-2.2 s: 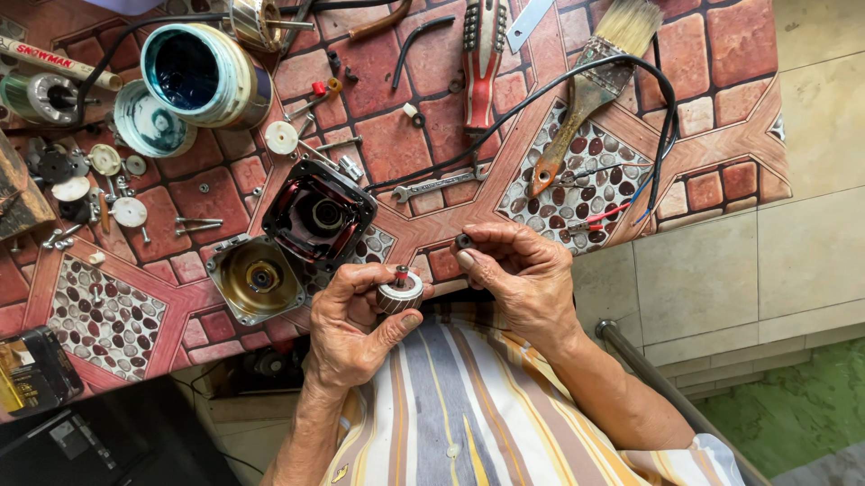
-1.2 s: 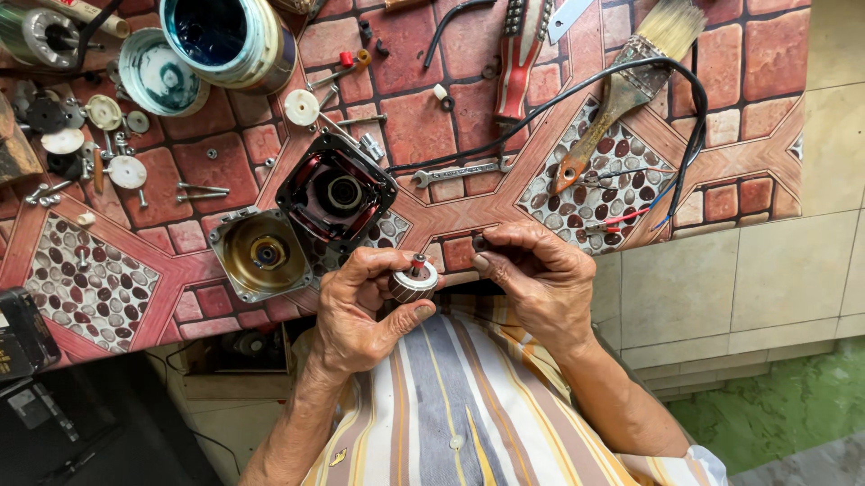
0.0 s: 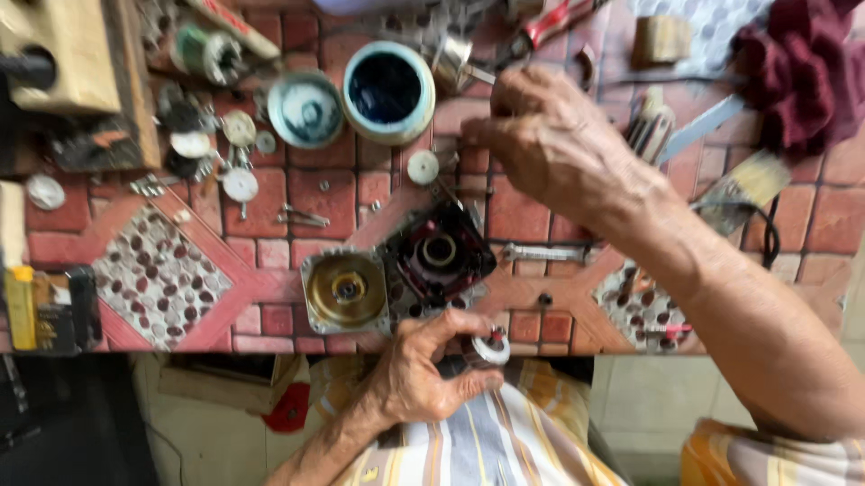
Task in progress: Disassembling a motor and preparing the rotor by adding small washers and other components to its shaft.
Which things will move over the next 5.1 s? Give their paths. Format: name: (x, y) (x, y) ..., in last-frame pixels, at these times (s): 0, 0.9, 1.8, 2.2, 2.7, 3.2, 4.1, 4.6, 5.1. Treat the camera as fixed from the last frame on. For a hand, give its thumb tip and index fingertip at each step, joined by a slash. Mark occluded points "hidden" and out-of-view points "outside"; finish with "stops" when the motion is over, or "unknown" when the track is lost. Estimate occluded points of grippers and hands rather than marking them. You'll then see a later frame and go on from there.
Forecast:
small black washer: (545, 300) (545, 300) (545, 300) (530, 322) (508, 354) (504, 352) hidden hidden hidden
dark red spacer sleeve: (496, 337) hidden (525, 158) stops
right hand: (490, 131)/(466, 130) (505, 354)/(486, 344) (531, 172)/(543, 143) (552, 306)/(538, 289) (512, 351)/(507, 345) (512, 355)/(512, 342) (607, 258)/(612, 237) (520, 160)/(515, 145) (561, 142)/(546, 133)

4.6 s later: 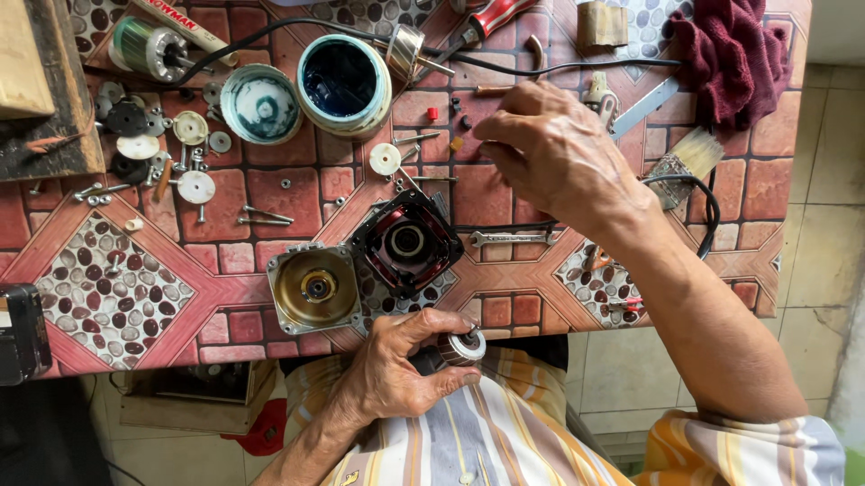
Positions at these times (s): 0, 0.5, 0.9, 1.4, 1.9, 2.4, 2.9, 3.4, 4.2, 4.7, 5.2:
metal motor rotor with shaft: (462, 346) (463, 347) (464, 343) (464, 342) (463, 341) (465, 343) (463, 346) (461, 346) (464, 331) (469, 353) (459, 373)
small black washer: (512, 178) (512, 178) (512, 178) (527, 217) (544, 257) (493, 315) (473, 338) (471, 338) (468, 323) hidden hidden
left hand: (477, 374)/(466, 329) (477, 374)/(466, 331) (476, 373)/(467, 328) (475, 370)/(466, 324) (476, 371)/(467, 324) (476, 374)/(464, 325) (475, 374)/(465, 327) (474, 375)/(464, 325) (477, 363)/(453, 298) (477, 372)/(462, 324) (471, 400)/(456, 338)
right hand: (481, 148)/(475, 135) (518, 129)/(503, 122) (544, 158)/(518, 156) (508, 179)/(527, 182) (561, 263)/(548, 258) (497, 319)/(496, 312) (478, 338)/(474, 328) (478, 337)/(474, 327) (489, 370)/(495, 329) (484, 373)/(494, 338) (486, 384)/(487, 368)

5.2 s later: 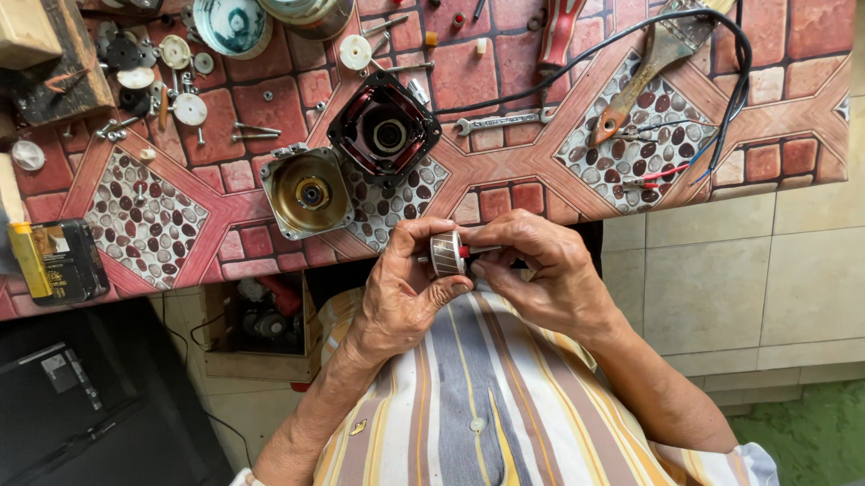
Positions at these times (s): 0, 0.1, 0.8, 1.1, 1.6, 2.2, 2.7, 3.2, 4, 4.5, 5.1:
metal motor rotor with shaft: (446, 254) (446, 256) (436, 253) (435, 232) (431, 223) (438, 222) stops
bright red spacer sleeve: (464, 251) (463, 253) hidden hidden hidden (453, 16) (464, 1) hidden hidden (557, 69) (531, 167)
left hand: (463, 281)/(446, 225) (466, 282)/(447, 229) (462, 282)/(440, 231) (462, 256)/(436, 210) (453, 246)/(436, 197) (459, 248)/(441, 199) (457, 247)/(437, 198) (457, 246)/(439, 197) stops
right hand: (473, 260)/(469, 240) (472, 261)/(463, 247) (490, 245)/(485, 242) (517, 93)/(513, 78) (475, 26)/(461, 22) (467, 16)/(458, 9) (469, 11)/(468, 5) (460, 15)/(448, 4) (447, 16)/(435, 9) (564, 90)/(564, 50) (536, 176)/(535, 158)

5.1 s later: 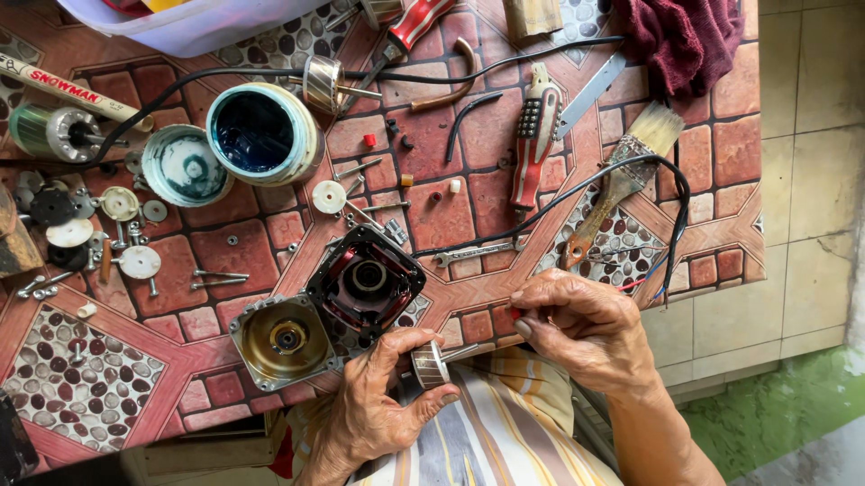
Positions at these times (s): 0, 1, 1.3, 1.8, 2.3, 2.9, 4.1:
bright red spacer sleeve: (515, 313) (476, 340) (467, 350) (447, 362) (442, 361) (438, 364) (432, 366)
right hand: (520, 321)/(518, 306) (478, 350)/(477, 335) (466, 358)/(467, 348) (448, 372)/(445, 363) (441, 367)/(449, 364) (443, 368)/(444, 363) (506, 174)/(509, 167)

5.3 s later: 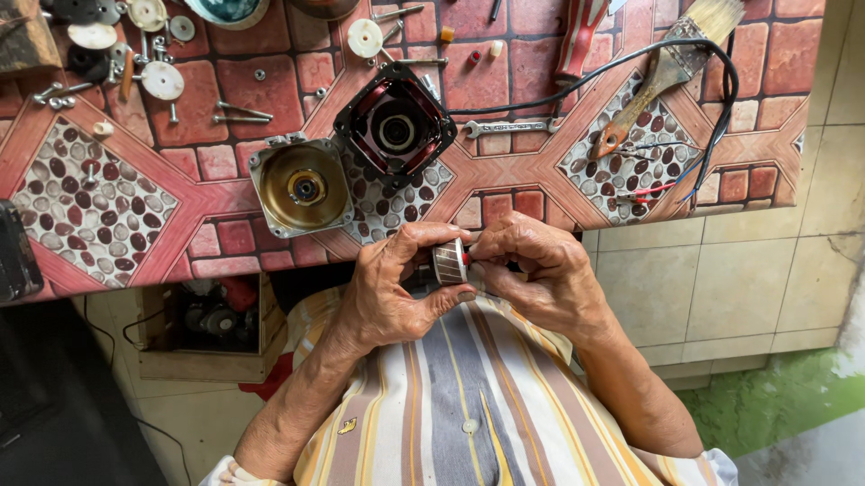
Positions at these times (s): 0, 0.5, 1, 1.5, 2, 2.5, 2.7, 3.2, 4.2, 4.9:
metal motor rotor with shaft: (450, 262) (417, 279) (398, 298) (334, 290) (374, 147) (464, 191) (469, 218) (452, 245) (426, 276) (422, 288)
small black washer: hidden hidden hidden hidden hidden hidden hidden (279, 181) (396, 281) (403, 297)
bright red spacer sleeve: (465, 258) (428, 275) (414, 289) (347, 282) hidden hidden hidden hidden hidden hidden
left hand: (477, 290)/(458, 234) (441, 318)/(425, 254) (436, 324)/(390, 267) (376, 334)/(306, 263) (304, 263)/(181, 193) (252, 201)/(253, 179) (262, 186)/(263, 180) (266, 188)/(271, 179) (396, 300)/(388, 275) (412, 313)/(398, 286)
right hand: (472, 262)/(475, 258) (532, 229)/(544, 197) (462, 280)/(459, 243) (370, 270)/(361, 261) (404, 124)/(396, 105) (496, 168)/(495, 172) (500, 196)/(489, 203) (469, 223)/(461, 233) (457, 257)/(454, 268) (441, 265)/(434, 274)

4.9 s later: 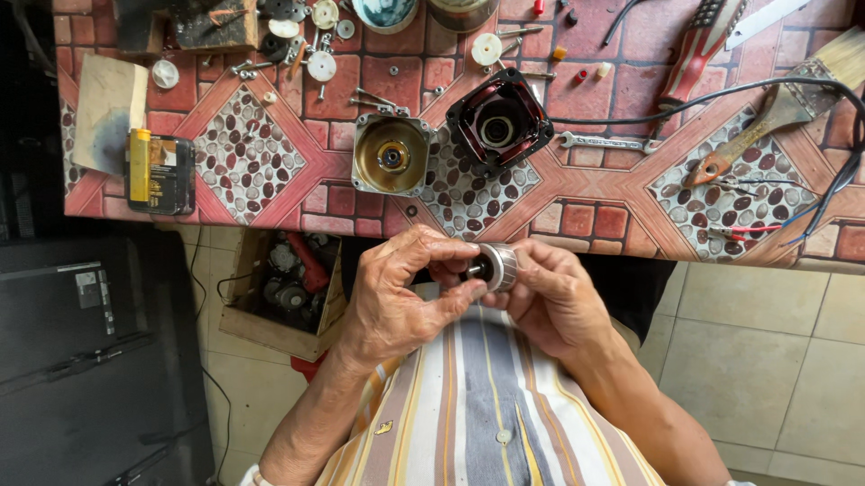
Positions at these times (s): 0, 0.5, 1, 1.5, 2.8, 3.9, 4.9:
metal motor rotor with shaft: (496, 267) (484, 307) (440, 274) (381, 263) (384, 245) (477, 222) (476, 216)
small black washer: (478, 269) hidden hidden hidden hidden (605, 62) hidden
left hand: (486, 279)/(479, 249) (531, 311)/(525, 239) (480, 277)/(469, 235) (416, 266)/(398, 242) (408, 226)/(384, 215) (526, 223)/(503, 198) (518, 221)/(501, 188)
right hand: (515, 256)/(506, 265) (483, 273)/(471, 281) (468, 288)/(467, 296) (416, 220)/(407, 211) (611, 102)/(615, 88) (641, 82)/(637, 54) (587, 49)/(583, 29)

